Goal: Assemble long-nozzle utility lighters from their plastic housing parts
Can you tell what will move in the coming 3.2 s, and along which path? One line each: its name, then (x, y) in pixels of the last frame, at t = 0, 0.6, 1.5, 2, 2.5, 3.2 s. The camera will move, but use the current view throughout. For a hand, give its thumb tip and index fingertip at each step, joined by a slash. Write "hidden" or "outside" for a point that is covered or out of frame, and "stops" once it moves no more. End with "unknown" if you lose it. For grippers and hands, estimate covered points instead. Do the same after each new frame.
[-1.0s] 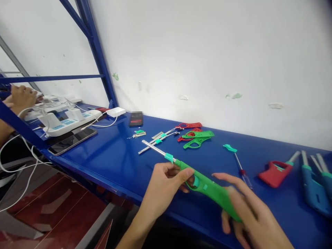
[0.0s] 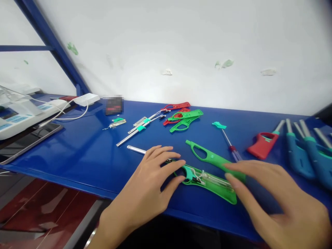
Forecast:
green lighter body with metal nozzle: (200, 180) (198, 187) (203, 189) stops
left hand: (183, 176)/(188, 164) (183, 188)/(190, 178) (193, 192)/(204, 189) (194, 191)/(205, 189) (195, 191)/(203, 189) (196, 191)/(203, 179)
right hand: (231, 181)/(228, 168) (228, 203)/(214, 187) (235, 209)/(214, 189) (229, 201)/(216, 186) (228, 200)/(215, 186) (232, 202)/(217, 190)

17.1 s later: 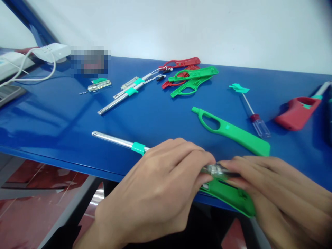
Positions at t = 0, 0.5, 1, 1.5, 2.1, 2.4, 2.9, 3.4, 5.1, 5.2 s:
clear lighter fuel tank: (225, 172) (227, 168) (233, 171) (238, 174) (238, 176) (238, 177) (239, 176) (240, 176) (230, 175) (237, 175)
left hand: (206, 172)/(213, 170) (206, 166)/(212, 161) (211, 169)/(214, 162) (204, 167)/(216, 164) (205, 167)/(214, 163) (200, 167)/(211, 165) (203, 169)/(211, 168) (202, 167)/(210, 169) (214, 172)/(210, 166) (211, 169)/(209, 164)
right hand: (247, 202)/(227, 174) (235, 182)/(220, 167) (234, 178)/(221, 171) (235, 201)/(224, 176) (234, 181)/(224, 174) (233, 181)/(222, 173) (238, 177)/(226, 173) (232, 176)/(224, 171) (235, 174)/(227, 167) (231, 177)/(225, 167)

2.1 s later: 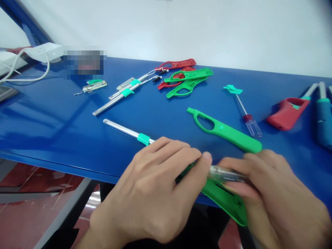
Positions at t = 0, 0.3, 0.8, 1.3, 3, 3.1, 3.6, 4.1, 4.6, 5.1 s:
green lighter body with metal nozzle: (209, 188) (209, 189) (209, 189) (208, 189) (209, 190) (207, 192) (204, 189) (201, 188) (200, 189) (203, 193)
clear lighter fuel tank: (230, 176) (230, 176) (231, 175) (232, 176) (222, 174) (228, 175) (227, 174) (226, 177) (224, 177) (225, 174)
left hand: (198, 167)/(207, 163) (194, 167)/(204, 165) (197, 169)/(204, 168) (196, 167)/(203, 169) (206, 172)/(203, 166) (204, 169)/(202, 164) (200, 169)/(203, 167) (190, 166)/(201, 170) (188, 163)/(201, 171) (204, 171)/(202, 167)
right hand: (226, 180)/(217, 173) (225, 180)/(216, 173) (230, 176)/(219, 172) (225, 175)/(217, 171) (228, 173)/(220, 166) (224, 177)/(218, 167) (229, 174)/(216, 171) (228, 174)/(219, 172) (225, 176)/(218, 175) (229, 175)/(222, 172)

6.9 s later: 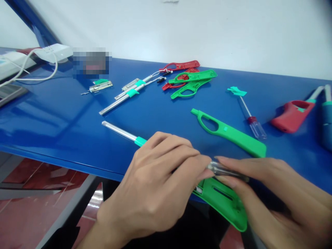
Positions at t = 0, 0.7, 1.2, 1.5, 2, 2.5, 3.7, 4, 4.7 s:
left hand: (208, 168)/(207, 166) (203, 166)/(209, 160) (211, 169)/(206, 162) (207, 168)/(206, 162) (207, 168)/(208, 167) (199, 170)/(210, 169) (209, 169)/(210, 165) (210, 170)/(211, 166) (201, 170)/(215, 164)
right hand: (228, 177)/(221, 168) (230, 178)/(221, 168) (231, 179)/(223, 168) (224, 204)/(220, 181) (237, 187)/(222, 175) (238, 182)/(223, 176) (236, 184)/(224, 178) (235, 184)/(223, 180) (239, 181)/(225, 181)

